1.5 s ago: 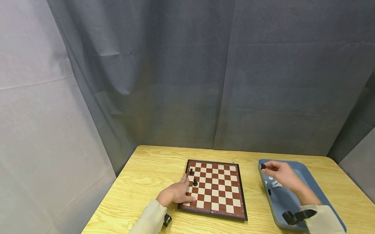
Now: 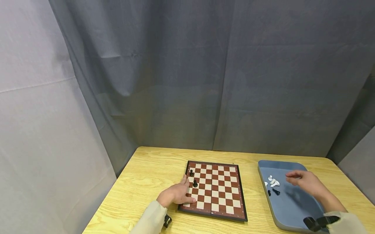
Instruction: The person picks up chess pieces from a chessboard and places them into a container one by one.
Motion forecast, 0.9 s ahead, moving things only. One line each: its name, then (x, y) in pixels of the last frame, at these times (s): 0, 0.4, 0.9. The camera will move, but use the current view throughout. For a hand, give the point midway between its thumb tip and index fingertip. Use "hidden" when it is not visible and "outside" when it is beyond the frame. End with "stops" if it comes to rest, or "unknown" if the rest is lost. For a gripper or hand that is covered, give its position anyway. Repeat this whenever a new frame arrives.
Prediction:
right hand: (287, 174) (275, 173) (248, 173)

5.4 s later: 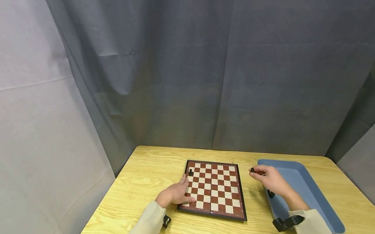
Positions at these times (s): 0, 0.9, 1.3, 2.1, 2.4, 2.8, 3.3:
black chess piece: (252, 170) (284, 172) (287, 176) (276, 194) stops
right hand: (252, 171) (281, 175) (285, 177) (286, 177) (281, 175) (267, 171) (252, 167)

